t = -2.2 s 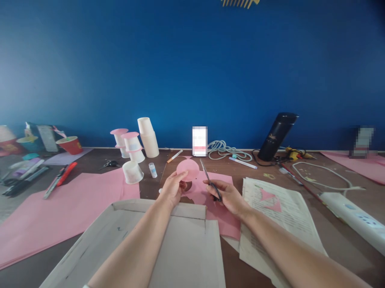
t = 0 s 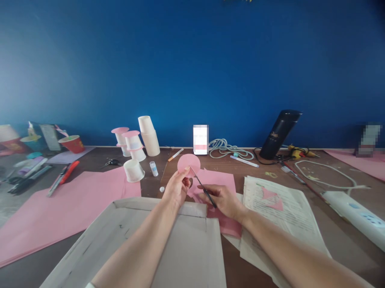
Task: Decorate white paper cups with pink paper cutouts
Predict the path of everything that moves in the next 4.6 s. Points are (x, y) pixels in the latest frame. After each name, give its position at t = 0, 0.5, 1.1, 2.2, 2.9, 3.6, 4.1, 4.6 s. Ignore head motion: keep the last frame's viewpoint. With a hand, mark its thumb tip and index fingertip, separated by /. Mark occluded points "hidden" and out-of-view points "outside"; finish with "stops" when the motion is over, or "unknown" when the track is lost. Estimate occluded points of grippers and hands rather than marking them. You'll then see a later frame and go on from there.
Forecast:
pink paper circle: (189, 166) (189, 166) (189, 166) (189, 167) (190, 167) (186, 167) (189, 165) (197, 170)
black-handled scissors: (203, 188) (203, 189) (203, 189) (203, 190) (202, 190) (204, 191) (214, 186) (215, 192)
left hand: (191, 167)/(186, 170) (191, 168)/(185, 171) (191, 167)/(186, 173) (191, 168)/(185, 174) (191, 168)/(185, 175) (188, 168)/(183, 173) (189, 167)/(185, 171) (197, 171)/(193, 175)
right hand: (201, 195)/(196, 188) (201, 196)/(196, 189) (201, 196)/(196, 189) (200, 196)/(196, 189) (201, 195)/(197, 190) (204, 197)/(204, 192) (220, 193)/(223, 189) (220, 199)/(218, 194)

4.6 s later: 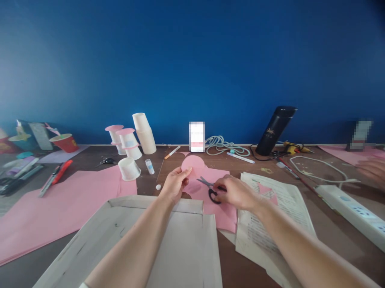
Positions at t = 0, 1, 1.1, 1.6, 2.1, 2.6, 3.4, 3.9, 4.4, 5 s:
pink paper circle: (193, 166) (200, 173) (199, 175) stops
small white cap: (158, 187) (158, 187) (158, 187) (158, 187) (158, 187) hidden hidden (201, 179) (203, 179) (204, 180)
left hand: (192, 168)/(189, 172) (200, 178)/(197, 171) (199, 179)/(194, 170) (155, 163)/(143, 151) (152, 164)/(137, 157) (167, 184)/(159, 184) (164, 183)/(163, 182) (204, 181)/(204, 178) (205, 180)/(205, 180) (207, 182)/(205, 182)
right hand: (216, 195)/(215, 190) (214, 174)/(211, 173) (213, 174)/(211, 173) (212, 177)/(209, 180) (212, 178)/(209, 180) (212, 178)/(210, 183) (210, 179)/(209, 183) (208, 177)/(204, 179) (207, 181)/(202, 181) (206, 181)/(203, 182)

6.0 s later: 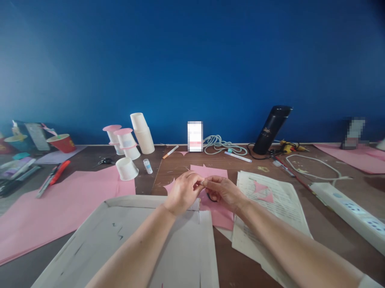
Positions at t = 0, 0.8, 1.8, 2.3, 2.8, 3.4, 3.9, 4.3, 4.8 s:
pink paper circle: (199, 177) (199, 177) (198, 176) (198, 176) (198, 176) (200, 179) (198, 186) stops
black-handled scissors: (211, 194) (211, 194) (211, 194) (211, 194) (211, 194) (213, 184) (216, 178) stops
small white cap: (203, 182) (206, 182) (179, 174) (180, 178) hidden hidden hidden hidden hidden
left hand: (203, 184)/(202, 185) (204, 185)/(202, 186) (180, 174)/(181, 174) (181, 177)/(182, 180) (190, 182)/(192, 172) (196, 185)/(197, 180) (194, 180)/(197, 182) (193, 183)/(197, 186) (188, 189)/(199, 191)
right hand: (204, 182)/(205, 185) (204, 182)/(203, 186) (211, 170)/(207, 176) (211, 170)/(207, 176) (212, 169)/(209, 175) (212, 176)/(216, 185) (218, 171)/(215, 169) (207, 180)/(203, 182) (205, 182)/(205, 187)

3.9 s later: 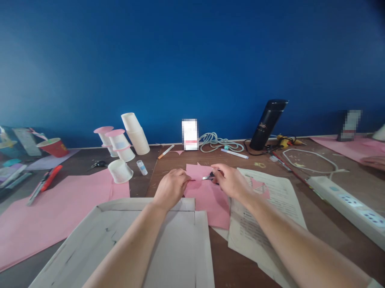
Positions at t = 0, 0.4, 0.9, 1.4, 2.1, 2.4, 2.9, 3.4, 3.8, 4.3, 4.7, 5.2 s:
left hand: (188, 180)/(192, 181) (188, 183)/(192, 186) (183, 189)/(195, 191) (198, 192)/(193, 188) (191, 183)/(189, 190) stops
right hand: (213, 170)/(211, 167) (201, 179)/(198, 181) (200, 182)/(201, 187) (202, 179)/(199, 180) (200, 187)/(203, 188) (198, 187)/(201, 190) (200, 190)/(204, 198) (200, 188)/(204, 192) (199, 193)/(199, 199) (201, 195)/(203, 191) (203, 192)/(199, 190) (202, 188)/(195, 192)

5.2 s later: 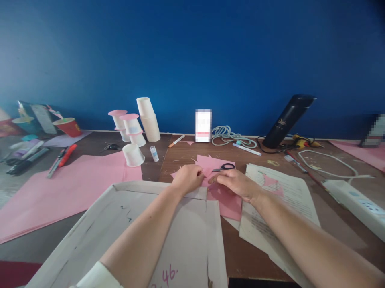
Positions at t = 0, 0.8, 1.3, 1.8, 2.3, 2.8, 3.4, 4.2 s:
right hand: (216, 179)/(208, 182) (214, 185)/(214, 187) (216, 184)/(215, 187) (213, 174)/(214, 178) (215, 179)/(216, 179) (213, 183)/(216, 185) (218, 175)/(221, 179) (211, 178)/(214, 184)

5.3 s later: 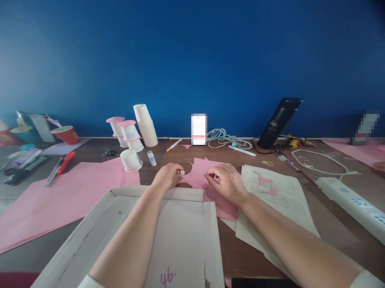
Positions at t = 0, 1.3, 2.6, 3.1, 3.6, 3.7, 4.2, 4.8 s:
small white cap: (182, 172) (205, 170) (188, 174) hidden hidden hidden hidden hidden
left hand: (181, 175)/(183, 171) (204, 172)/(204, 174) (186, 175)/(187, 176) (195, 180)/(198, 180) (191, 181)/(195, 185) (191, 181)/(196, 183) (193, 180)/(197, 183) (199, 179)/(201, 179)
right hand: (208, 175)/(209, 178) (206, 173)/(206, 174) (220, 157)/(216, 167) (212, 169)/(217, 178) (211, 169)/(213, 176) (211, 169)/(210, 175) (206, 176)/(202, 176) (207, 173)/(203, 176)

